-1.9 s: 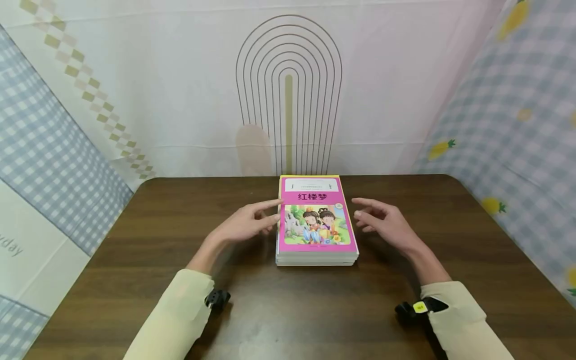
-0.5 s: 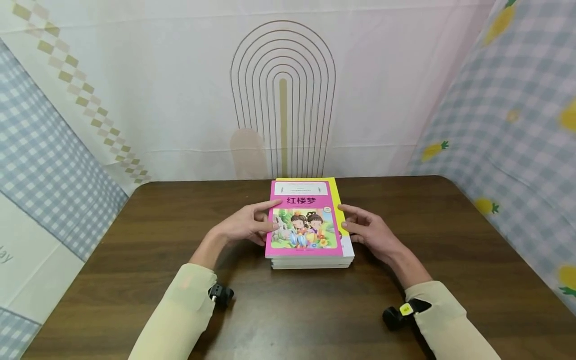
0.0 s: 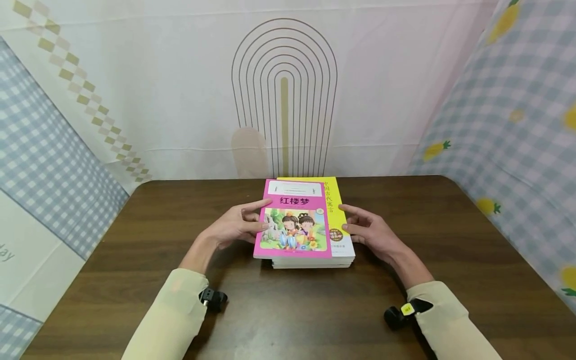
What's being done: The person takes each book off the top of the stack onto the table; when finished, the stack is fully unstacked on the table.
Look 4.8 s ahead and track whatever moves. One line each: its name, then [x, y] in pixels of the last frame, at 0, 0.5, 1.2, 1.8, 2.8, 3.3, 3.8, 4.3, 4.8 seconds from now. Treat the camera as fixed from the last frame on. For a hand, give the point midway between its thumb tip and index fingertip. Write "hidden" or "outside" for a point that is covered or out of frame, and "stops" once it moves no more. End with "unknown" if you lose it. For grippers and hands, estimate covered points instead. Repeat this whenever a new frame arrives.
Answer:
pink book with two children on cover: [293, 218] [283, 212] [258, 201] [228, 192] [179, 202] [173, 216] [169, 221] [164, 223] [156, 223]
left hand: [272, 212] [261, 208] [235, 197] [203, 190] [155, 198] [150, 209] [144, 218] [139, 220] [131, 220]

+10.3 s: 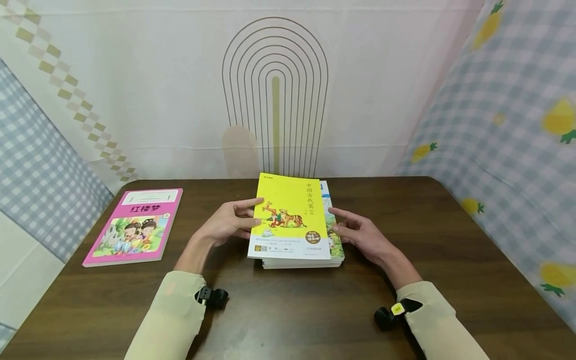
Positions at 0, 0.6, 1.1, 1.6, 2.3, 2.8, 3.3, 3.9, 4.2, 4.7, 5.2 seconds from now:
yellow book with tiger on cover: [290, 214] [286, 212] [282, 208] [279, 205] [255, 198] [227, 199] [220, 211] [221, 222] stops
left hand: [264, 211] [261, 206] [257, 203] [252, 197] [228, 190] [199, 190] [193, 202] [198, 217] [197, 218] [196, 220] [202, 210]

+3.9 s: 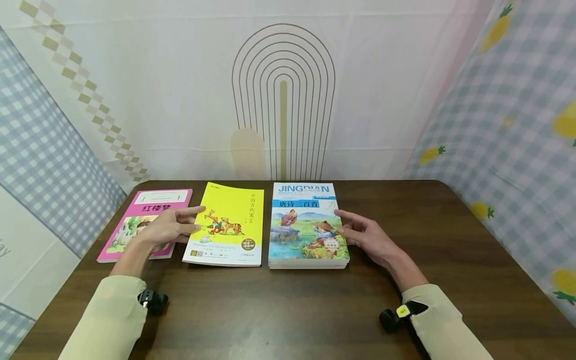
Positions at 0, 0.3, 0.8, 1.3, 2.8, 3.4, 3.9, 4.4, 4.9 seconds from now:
left hand: [206, 217] [206, 218] [205, 220] [211, 210] [276, 219] [280, 224] stops

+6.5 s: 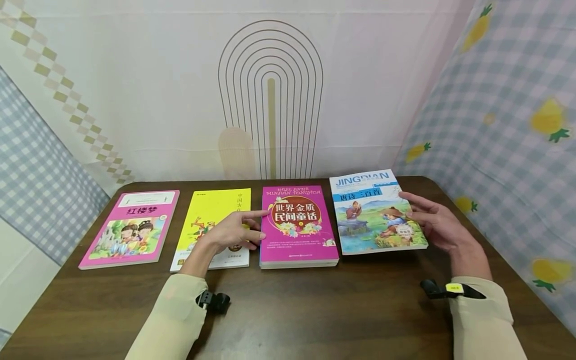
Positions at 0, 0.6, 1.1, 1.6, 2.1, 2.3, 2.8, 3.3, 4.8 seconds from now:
blue and white JINGDIAN poetry book: [373, 211] [365, 220] [364, 222] [363, 222] [358, 220] stops
right hand: [402, 201] [392, 212] [391, 215] [389, 216] [394, 209] [384, 201] [340, 212] [325, 217] [329, 218]

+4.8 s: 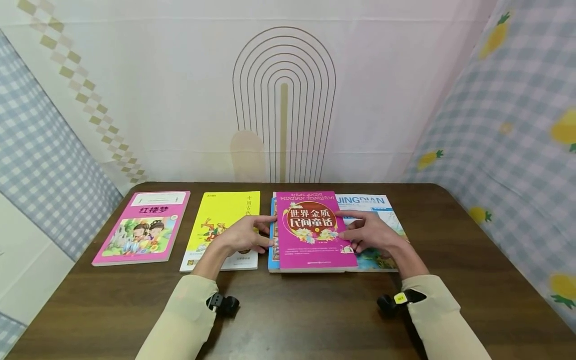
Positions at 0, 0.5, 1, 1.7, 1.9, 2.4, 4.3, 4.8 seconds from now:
magenta fairy tale book with round emblem: [312, 228] [317, 229] [320, 227] [329, 222] [335, 220] [360, 213] hidden hidden
right hand: [338, 223] [342, 224] [346, 218] [356, 211] [362, 209] [390, 205] unknown

